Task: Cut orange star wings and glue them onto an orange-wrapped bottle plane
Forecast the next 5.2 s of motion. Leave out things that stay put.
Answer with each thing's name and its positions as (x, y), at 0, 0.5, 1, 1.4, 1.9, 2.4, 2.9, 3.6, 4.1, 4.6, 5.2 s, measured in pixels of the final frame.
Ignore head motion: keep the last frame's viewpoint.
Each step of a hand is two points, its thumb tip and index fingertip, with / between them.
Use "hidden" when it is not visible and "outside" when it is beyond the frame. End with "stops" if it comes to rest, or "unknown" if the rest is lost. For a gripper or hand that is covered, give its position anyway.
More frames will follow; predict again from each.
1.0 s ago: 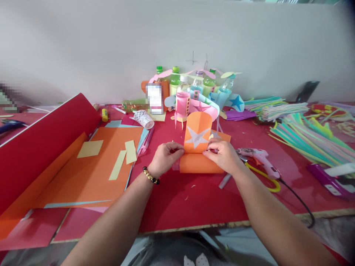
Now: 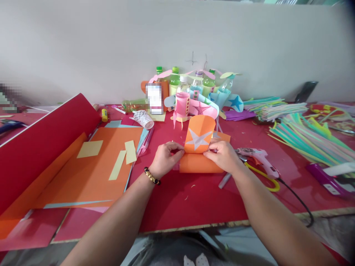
orange paper wing with star: (199, 135) (198, 153) (204, 167) (204, 176) (204, 174) (204, 175) (205, 176) (199, 147) (195, 135) (193, 135) (191, 137)
orange-wrapped plastic bottle: (198, 163) (198, 165) (185, 167) (182, 168) (184, 168) (184, 168) (184, 168) (197, 166) stops
left hand: (183, 151)/(186, 152) (180, 155)/(185, 155) (178, 158)/(185, 157) (179, 158)/(186, 157) (178, 161)/(190, 156) (179, 160)/(190, 156) (179, 160)/(191, 157) (187, 155)/(188, 158) (187, 152)/(182, 158) stops
right hand: (206, 152)/(212, 159) (208, 154)/(204, 158) (207, 154)/(203, 159) (206, 157)/(199, 157) (200, 161)/(199, 158) (199, 162)/(198, 158) (201, 160)/(200, 157) (202, 152)/(214, 161) (203, 147)/(209, 157) (207, 147)/(206, 150) (202, 156)/(195, 155)

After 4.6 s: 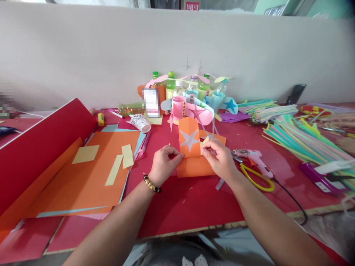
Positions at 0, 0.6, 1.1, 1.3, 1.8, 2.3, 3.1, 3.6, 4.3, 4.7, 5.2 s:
orange paper wing with star: (189, 138) (187, 140) (188, 144) (186, 148) (186, 143) stops
orange paper wing with star: (214, 137) (214, 137) (214, 137) (214, 137) (214, 137) (214, 137) (214, 137) (214, 137) (212, 137) (228, 131) (259, 180)
grey pen: (220, 184) (220, 184) (220, 184) (220, 184) (220, 184) (220, 184) (220, 184) (220, 184) (220, 184) (220, 184) (230, 183)
left hand: (182, 154)/(178, 160) (181, 155)/(179, 159) (179, 156)/(188, 156) (179, 156)/(187, 155) (173, 151)/(176, 148) (174, 150)/(175, 149) (173, 150)/(174, 149) (173, 150)/(174, 148) (173, 149)/(174, 147) (172, 148)/(173, 146) (217, 186)/(214, 179)
right hand: (203, 149)/(203, 152) (198, 158)/(192, 157) (198, 159)/(192, 158) (200, 156)/(193, 155) (211, 146)/(208, 141) (235, 135)/(233, 135) (267, 149)/(261, 144) unknown

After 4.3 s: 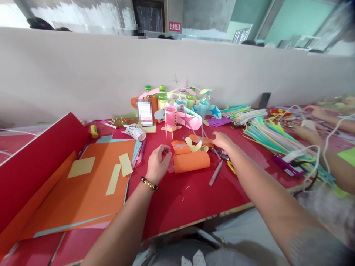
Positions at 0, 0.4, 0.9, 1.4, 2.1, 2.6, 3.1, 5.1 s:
orange paper wing with star: (202, 140) (214, 133) (235, 167) (234, 170) stops
grey pen: (216, 173) (216, 173) (216, 173) (207, 169) (234, 166) (188, 194) (182, 199) hidden
left hand: (169, 153)/(170, 152) (169, 152)/(169, 151) (210, 181)/(207, 176) (199, 181)/(195, 183) (186, 201)/(186, 208) (172, 194)/(172, 192) (173, 199)/(172, 200) unknown
right hand: (210, 141)/(211, 135) (221, 132)/(222, 126) (245, 178)/(246, 169) (246, 181)/(246, 174) (227, 171)/(223, 179) (196, 203)/(195, 206) (189, 202)/(186, 213) (140, 202)/(139, 198)

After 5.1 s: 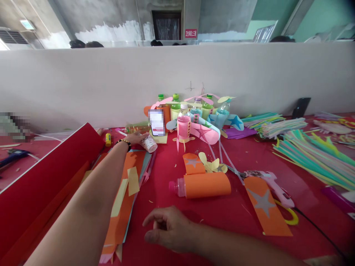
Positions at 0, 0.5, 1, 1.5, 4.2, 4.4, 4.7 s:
white marker pen: (122, 134) (122, 134) (122, 134) (122, 134) (114, 132) (109, 126) (132, 139)
right hand: (143, 243)/(143, 229) (144, 241)/(143, 230) (145, 241)/(144, 230) (144, 242)/(143, 232) (145, 243)/(144, 234) stops

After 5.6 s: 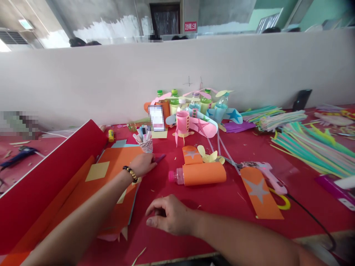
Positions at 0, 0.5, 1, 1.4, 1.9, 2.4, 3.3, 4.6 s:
patterned paper cup with pens: (146, 146) (146, 146) (146, 146) (146, 146) (148, 144) (147, 141) (137, 131) (137, 133)
purple pen: (159, 160) (128, 119) (142, 129) (142, 129) hidden hidden hidden hidden
left hand: (156, 163)/(153, 164) (139, 128)/(136, 123) (140, 130)/(133, 120) (149, 144)/(143, 118) (147, 143)/(146, 129) (144, 139)/(142, 138) (136, 130)/(135, 130) (167, 232)/(169, 209)
right hand: (147, 225)/(146, 219) (147, 225)/(145, 220) (147, 226)/(146, 219) (147, 225)/(146, 219) (148, 224)/(146, 218) (147, 224)/(146, 218) (147, 225)/(146, 217) (195, 232)/(187, 226)

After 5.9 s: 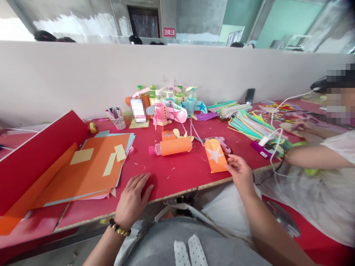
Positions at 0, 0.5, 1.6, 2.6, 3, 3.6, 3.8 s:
orange paper wing with star: (215, 155) (188, 177) (181, 172) stops
pink hot glue gun: (222, 143) (222, 143) (229, 137) (211, 155) stops
left hand: (151, 186)/(151, 175) (166, 180)/(165, 164) (174, 188)/(175, 175) (194, 195)/(200, 179) stops
right hand: (226, 165)/(229, 156) (202, 178)/(198, 167) (229, 146)/(231, 142) (213, 161)/(211, 158) (212, 162)/(208, 155) stops

